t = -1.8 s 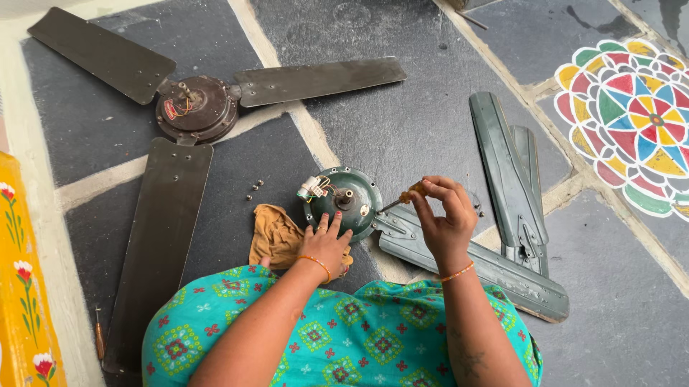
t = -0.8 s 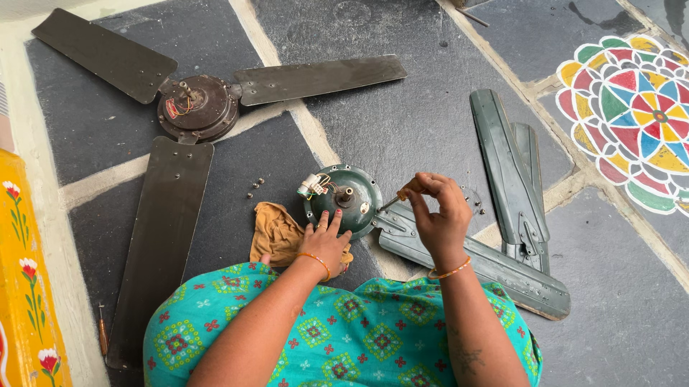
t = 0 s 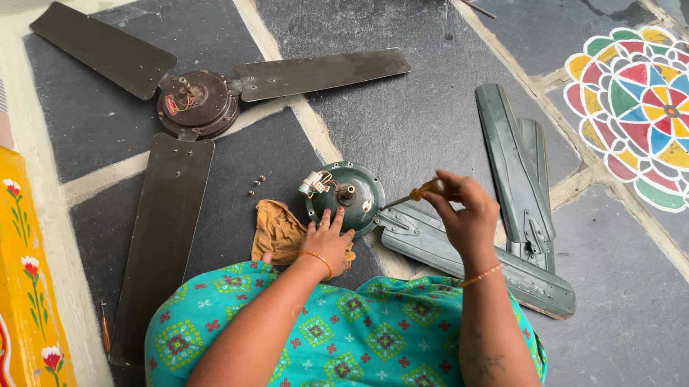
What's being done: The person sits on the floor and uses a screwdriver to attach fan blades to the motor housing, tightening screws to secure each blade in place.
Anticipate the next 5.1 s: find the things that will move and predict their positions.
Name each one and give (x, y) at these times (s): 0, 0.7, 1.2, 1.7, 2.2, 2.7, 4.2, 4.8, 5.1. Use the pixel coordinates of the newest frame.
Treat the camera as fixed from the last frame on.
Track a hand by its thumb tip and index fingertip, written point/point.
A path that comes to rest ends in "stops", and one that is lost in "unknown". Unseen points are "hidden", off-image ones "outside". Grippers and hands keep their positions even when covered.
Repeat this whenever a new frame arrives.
right hand: (425, 194)/(439, 173) (421, 193)/(436, 172) (421, 189)/(427, 170) (414, 185)/(423, 166) (418, 190)/(422, 163) (417, 184)/(437, 173) (412, 187)/(432, 172) (429, 180)/(452, 177) (416, 191)/(429, 160)

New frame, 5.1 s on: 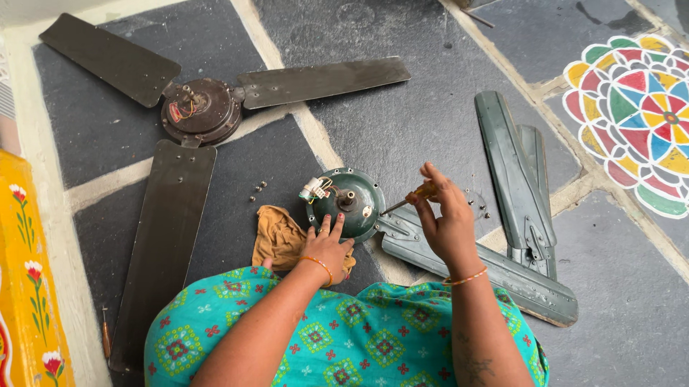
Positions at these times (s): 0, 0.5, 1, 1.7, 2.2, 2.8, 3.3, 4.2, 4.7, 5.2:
yellow-handled screwdriver: (410, 199) (415, 200) (411, 202) (408, 203) (408, 204) (413, 202) (408, 200) (393, 217) (404, 220) (406, 221)
right hand: (414, 197)/(426, 166) (425, 199)/(428, 172) (418, 201)/(422, 176) (415, 206)/(414, 182) (414, 206)/(417, 184) (421, 202)/(424, 176) (415, 199)/(416, 178) (397, 220)/(408, 211) (425, 220)/(428, 221) (427, 217)/(431, 221)

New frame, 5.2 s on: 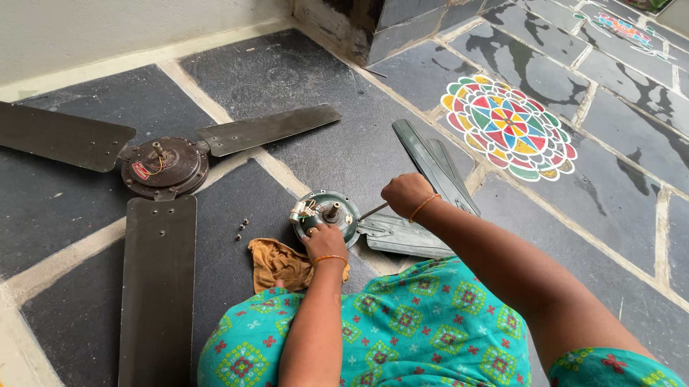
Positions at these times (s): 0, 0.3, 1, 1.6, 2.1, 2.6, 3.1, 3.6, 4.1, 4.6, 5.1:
yellow-handled screwdriver: (381, 207) (382, 205) (380, 203) (372, 206) stops
left hand: (335, 238)/(328, 228) (331, 246)/(314, 227) (342, 246)/(311, 218) (333, 231)/(286, 233) (330, 229)/(299, 237) stops
right hand: (395, 199)/(398, 202) (395, 197)/(399, 202) (394, 193)/(401, 192) (380, 196)/(389, 195) (373, 195)/(383, 194) (369, 193)/(378, 193) (368, 192)/(378, 192) (369, 193)/(378, 194) (369, 191)/(378, 192) (370, 191)/(378, 192) (376, 192)/(382, 192)

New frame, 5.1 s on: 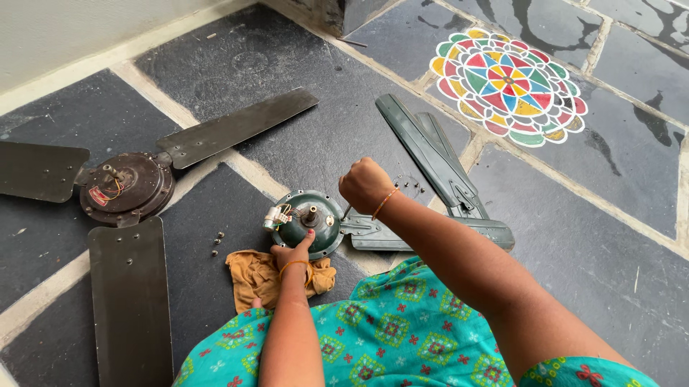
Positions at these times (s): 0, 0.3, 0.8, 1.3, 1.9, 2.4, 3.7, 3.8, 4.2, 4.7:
yellow-handled screwdriver: (349, 209) (347, 207) (343, 212) (342, 209) (343, 210) (344, 214) (453, 190) (459, 189) (474, 212) (474, 190)
green fan blade: (425, 149) (425, 149) (425, 149) (425, 149) (425, 149) (425, 149) (425, 149) (425, 149) (418, 160) (410, 154)
left hand: (314, 233)/(282, 246) (313, 233)/(279, 247) (312, 232)/(279, 246) (312, 231)/(280, 245) (312, 232)/(281, 247) (312, 232)/(282, 247) (305, 237)/(278, 249) (301, 239)/(278, 249) (294, 243)/(270, 245) (294, 246)/(272, 249)
right hand: (355, 191)/(361, 191) (355, 190)/(363, 190) (349, 194)/(358, 197) (350, 190)/(354, 193) (353, 193)/(358, 198) (354, 199)/(361, 204) (442, 187)/(449, 200) (454, 194)/(460, 205) (462, 221)/(465, 228) (458, 198)/(467, 201)

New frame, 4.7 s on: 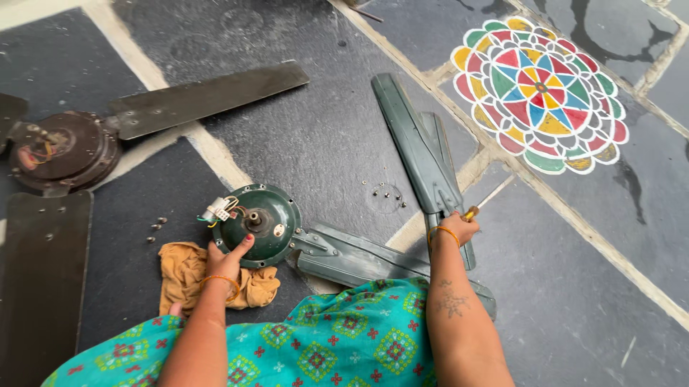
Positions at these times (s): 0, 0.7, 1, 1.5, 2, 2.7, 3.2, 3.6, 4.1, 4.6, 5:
yellow-handled screwdriver: (478, 207) (396, 163) (218, 228) (172, 226) (170, 217) (170, 221) (164, 219) (167, 220) (179, 219) (176, 214) (178, 211)
left hand: (251, 237)/(232, 232) (256, 234)/(226, 212) (263, 253)/(261, 224) (195, 220)/(205, 228) (198, 217)/(205, 228) (196, 221)/(201, 228) (193, 224)/(200, 231) (195, 223)/(202, 231) (206, 222)/(210, 229) stops
right hand: (457, 212)/(466, 217) (378, 189)/(389, 179) (261, 265)/(263, 240) (360, 192)/(365, 186) (370, 196)/(370, 195) (363, 201)/(363, 195) (383, 180)/(383, 177) (369, 195)/(369, 188) (356, 209)/(365, 186) (367, 197)/(367, 186) (411, 177)/(410, 171)

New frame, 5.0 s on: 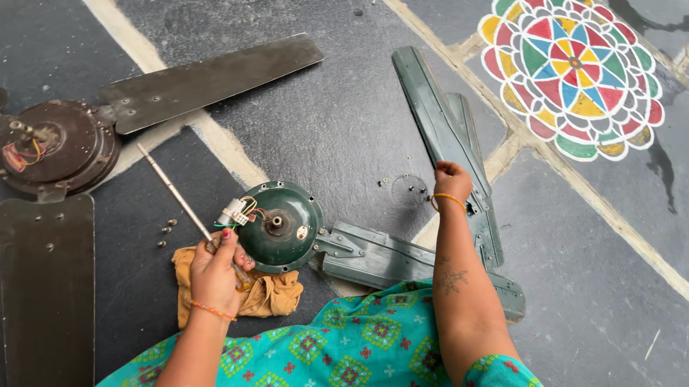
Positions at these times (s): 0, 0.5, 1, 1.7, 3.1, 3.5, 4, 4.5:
yellow-handled screwdriver: (200, 226) (201, 225) (202, 225) (174, 226) (11, 232) (25, 220) (53, 219) (46, 234)
left hand: (230, 231)/(234, 239) (230, 229)/(234, 237) (231, 229)/(235, 237) (205, 225)/(211, 233) (36, 218)/(76, 220) (47, 208)/(86, 209) (79, 208)/(107, 216) (72, 216)/(101, 224)
right hand: (438, 171)/(438, 164) (441, 193)/(435, 186) (415, 193)/(412, 179) (430, 190)/(423, 176) (189, 258)/(186, 249) (189, 253)/(191, 246) (305, 224)/(302, 228) (374, 232)/(368, 227)

